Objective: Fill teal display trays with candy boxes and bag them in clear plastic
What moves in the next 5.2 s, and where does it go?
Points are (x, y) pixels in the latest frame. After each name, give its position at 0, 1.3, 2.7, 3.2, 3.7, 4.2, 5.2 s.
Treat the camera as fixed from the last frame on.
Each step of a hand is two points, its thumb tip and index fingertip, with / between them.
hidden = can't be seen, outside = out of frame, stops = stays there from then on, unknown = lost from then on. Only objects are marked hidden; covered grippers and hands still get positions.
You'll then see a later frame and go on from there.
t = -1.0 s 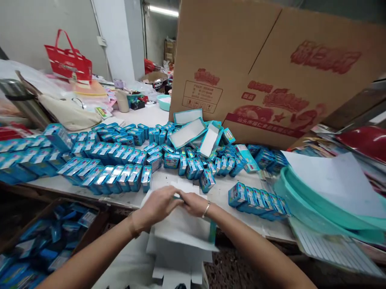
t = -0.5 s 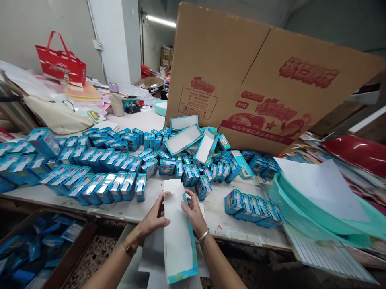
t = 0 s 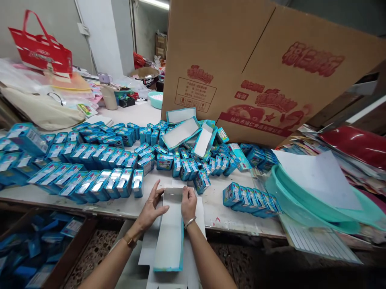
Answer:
teal cardboard display tray: (170, 231) (171, 235) (168, 221) (167, 151) (165, 147) (149, 140) (149, 140)
teal cardboard display tray: (150, 245) (150, 245) (150, 245) (150, 245) (172, 236) (180, 230) (181, 228)
left hand: (168, 205)/(162, 181) (171, 207)/(172, 190) (153, 210)/(160, 208) (143, 206)/(140, 194) (172, 166)/(176, 162) (163, 191)/(154, 173) (164, 194)/(159, 180)

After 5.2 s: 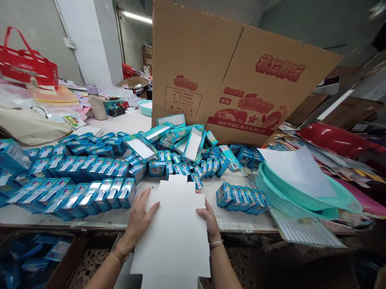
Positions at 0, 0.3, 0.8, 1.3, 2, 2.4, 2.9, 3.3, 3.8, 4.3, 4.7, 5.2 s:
teal cardboard display tray: (174, 233) (171, 229) (168, 237) (169, 246) (174, 244) (157, 247) (158, 233) (156, 228) (174, 225) (164, 236) (164, 243) (161, 228)
left hand: (157, 201)/(151, 187) (154, 194)/(161, 183) (163, 189)/(162, 182) (166, 185)/(170, 183) (166, 187)/(165, 183) (158, 216)/(165, 205) (159, 220)/(163, 210) (146, 218)/(153, 219) (163, 211)/(149, 187) (162, 209)/(154, 189) (165, 210)/(163, 194) (160, 214)/(170, 199)
right hand: (197, 209)/(195, 192) (201, 200)/(191, 188) (185, 191)/(184, 186) (179, 188)/(177, 187) (172, 196)/(170, 197) (178, 199)/(178, 199) (171, 210)/(171, 205) (170, 212)/(169, 211) (181, 203)/(177, 184) (177, 191)/(172, 191) (169, 206)/(169, 203) (178, 206)/(178, 208)

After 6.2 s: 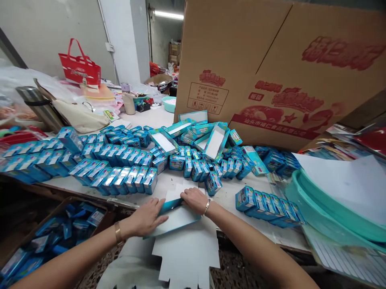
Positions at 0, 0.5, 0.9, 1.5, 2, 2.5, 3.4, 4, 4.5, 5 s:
teal cardboard display tray: (172, 218) (174, 217) (183, 138) (178, 133) stops
teal cardboard display tray: (187, 249) (187, 249) (187, 249) (188, 231) (186, 219) (189, 216) (184, 226) (183, 232) (173, 224) (175, 218)
left hand: (163, 214)/(165, 201) (159, 207)/(164, 209) (152, 185)/(146, 170) (172, 224)/(167, 203) (170, 188)/(171, 180) (180, 183)/(185, 180) (183, 179)/(186, 178) (184, 179)/(186, 176) (173, 207)/(184, 196) (168, 206)/(171, 206)
right hand: (182, 202)/(183, 198) (185, 202)/(183, 203) (202, 142)/(203, 139) (203, 210)/(211, 200) (212, 203)/(213, 184) (206, 190)/(203, 182) (202, 187)/(200, 184) unknown

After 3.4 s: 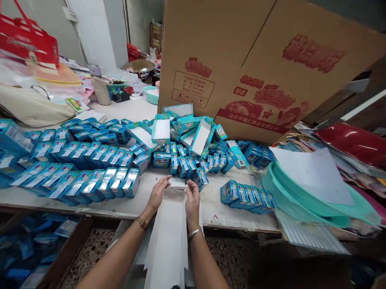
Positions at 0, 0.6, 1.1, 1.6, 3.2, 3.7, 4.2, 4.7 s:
teal cardboard display tray: (170, 237) (169, 241) (159, 230) (160, 223) (166, 239) (158, 226) (164, 222) (171, 177)
left hand: (168, 179)/(172, 177) (169, 179)/(171, 175) (158, 210)/(169, 197) (153, 210)/(156, 208) (165, 191)/(161, 182) (158, 210)/(164, 198) (156, 213)/(159, 206) (142, 193)/(131, 172)

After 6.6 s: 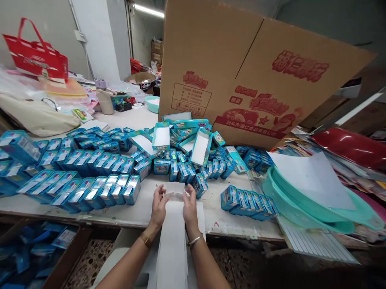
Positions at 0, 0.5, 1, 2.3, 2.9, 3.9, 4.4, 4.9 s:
teal cardboard display tray: (173, 241) (173, 245) (170, 252) (165, 231) (184, 213) (165, 251) (149, 247) (150, 249)
left hand: (167, 194)/(165, 187) (167, 190)/(171, 187) (169, 205)/(169, 192) (149, 218)/(154, 216) (161, 202)/(148, 177) (166, 199)/(167, 195) (167, 212)/(170, 203) (169, 208)/(172, 210)
right hand: (185, 193)/(186, 187) (175, 200)/(173, 196) (180, 202)/(179, 202) (178, 211)/(177, 209) (184, 194)/(183, 174) (175, 206)/(173, 204) (170, 211)/(174, 208) (174, 212)/(172, 207)

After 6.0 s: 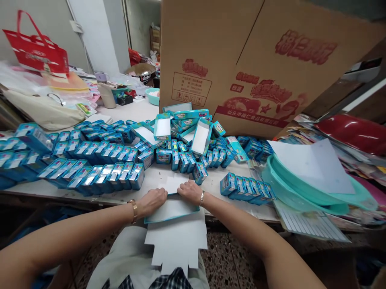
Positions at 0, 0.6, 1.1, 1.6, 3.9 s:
teal cardboard display tray: (173, 208) (164, 188) (174, 121) stops
teal cardboard display tray: (178, 241) (178, 241) (178, 241) (176, 211) hidden
left hand: (160, 195)/(164, 198) (142, 178)/(149, 179) (148, 186)/(150, 180) (165, 206)/(158, 188) unknown
right hand: (181, 191)/(181, 192) (172, 174)/(168, 174) (188, 151)/(186, 151) (193, 200)/(201, 191) unknown

